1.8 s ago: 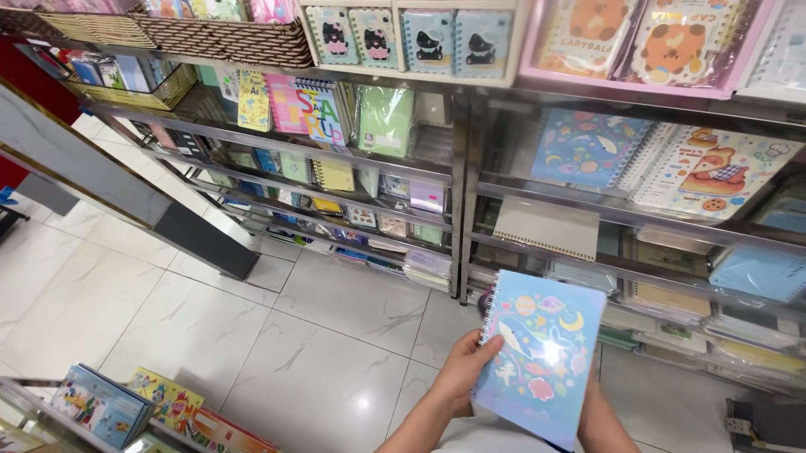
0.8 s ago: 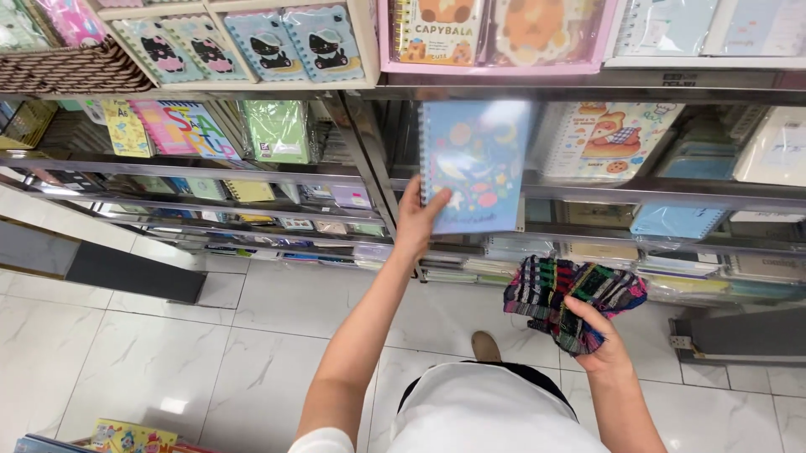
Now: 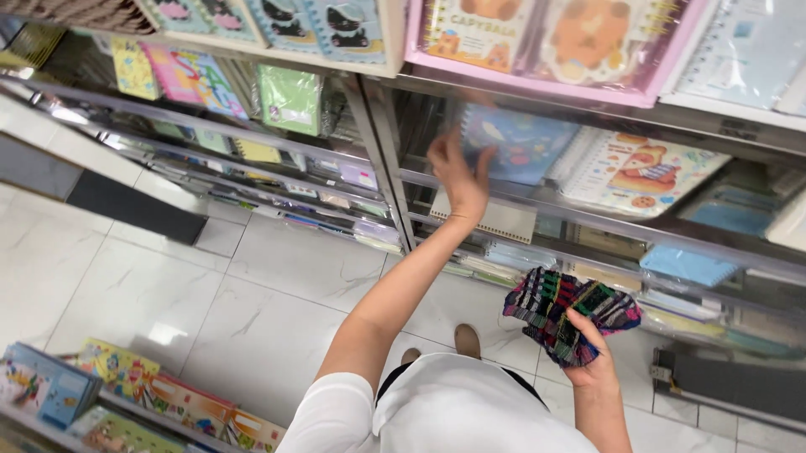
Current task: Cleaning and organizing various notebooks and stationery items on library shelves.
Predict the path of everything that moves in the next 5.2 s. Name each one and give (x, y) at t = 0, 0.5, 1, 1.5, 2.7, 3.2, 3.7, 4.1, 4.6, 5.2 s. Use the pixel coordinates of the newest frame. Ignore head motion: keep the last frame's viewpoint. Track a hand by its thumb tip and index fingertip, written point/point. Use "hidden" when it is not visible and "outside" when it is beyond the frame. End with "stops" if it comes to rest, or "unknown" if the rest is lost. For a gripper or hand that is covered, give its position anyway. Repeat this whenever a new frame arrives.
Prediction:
blue whale spiral notebook: (514, 143) (501, 153) stops
multicolored striped cloth: (569, 312) (545, 285) (421, 277) (320, 225) (339, 117) (297, 231) (222, 187) (190, 187) (303, 212) (320, 226)
green plastic-wrapped notebook: (291, 99) (291, 99) (291, 99) (291, 99) (284, 109) (245, 199) (243, 205) (218, 219) (244, 215) (256, 212)
left hand: (493, 149)/(459, 123) (480, 170)/(441, 145) (354, 268)/(347, 257) (259, 346)/(262, 342) (248, 241)/(256, 229) (222, 238)/(238, 217) (225, 248)/(239, 220) (222, 253)/(236, 221) (213, 245)/(243, 241) (210, 234)/(246, 225)
right hand: (570, 313)/(562, 297) (546, 286)/(538, 273) (413, 287)/(410, 276) (297, 236)/(304, 227) (307, 124)/(329, 108) (268, 229)/(287, 222) (210, 209)/(216, 168) (176, 216)/(172, 158) (283, 216)/(288, 196) (284, 224)/(294, 212)

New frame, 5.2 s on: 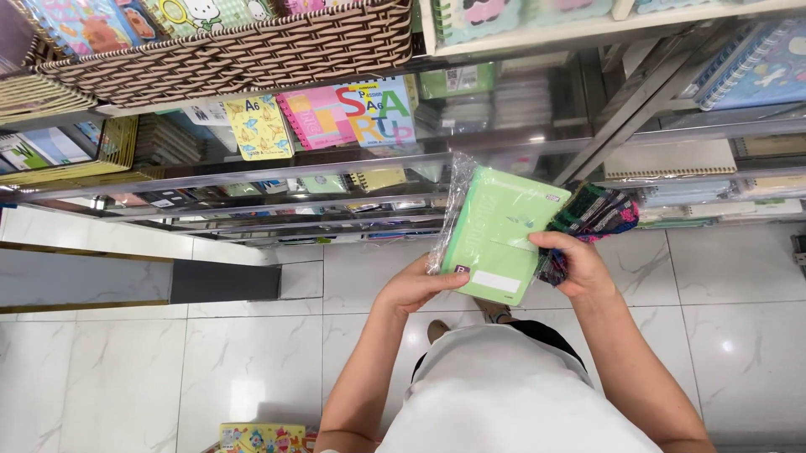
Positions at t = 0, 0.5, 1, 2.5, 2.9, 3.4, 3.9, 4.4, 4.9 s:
multicolored striped cloth: (589, 224) (612, 235) (671, 245) (614, 265) (603, 260) (585, 260) (586, 240) (475, 240) (577, 234)
green plastic-wrapped notebook: (501, 234) (519, 237) (476, 104) (481, 91) stops
STARTUP lettered spiral notepad: (378, 112) (378, 112) (378, 112) (378, 112) (377, 112) (382, 127) (416, 174) (440, 213) (506, 276)
left hand: (464, 277)/(473, 253) (485, 253)/(491, 234) (459, 115)/(454, 101) (396, 123)/(333, 122) (389, 126)/(336, 112) (379, 135)/(359, 120) (398, 166)/(391, 155) (429, 214)/(438, 199) (496, 259)/(483, 235)
right hand: (537, 237)/(530, 219) (556, 244)/(557, 221) (652, 252)/(660, 227) (608, 270)/(608, 252) (596, 266)/(594, 253) (580, 265)/(582, 248) (615, 236)/(585, 217) (468, 293)/(449, 242) (557, 252)/(529, 236)

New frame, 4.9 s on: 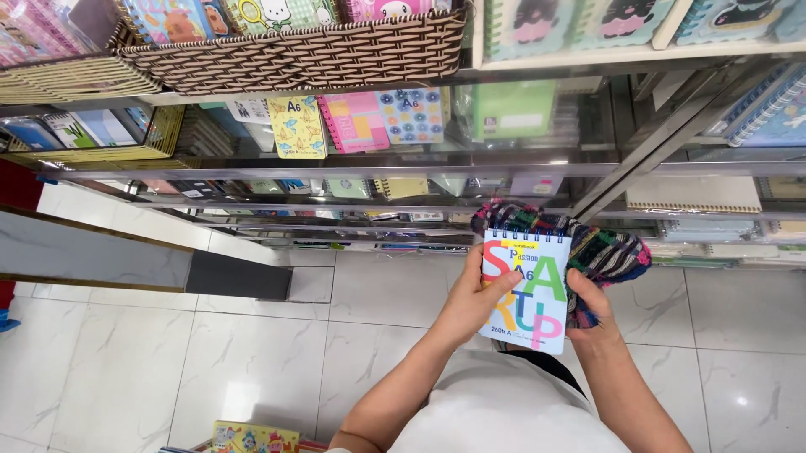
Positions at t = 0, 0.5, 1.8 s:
multicolored striped cloth: (597, 257) (596, 287) (551, 297)
STARTUP lettered spiral notepad: (524, 291) (524, 283) (415, 121)
left hand: (515, 272)/(504, 249) (516, 272)/(502, 253) (410, 123)/(381, 108)
right hand: (575, 272)/(549, 256) (543, 295)/(534, 272) (544, 290)/(537, 282)

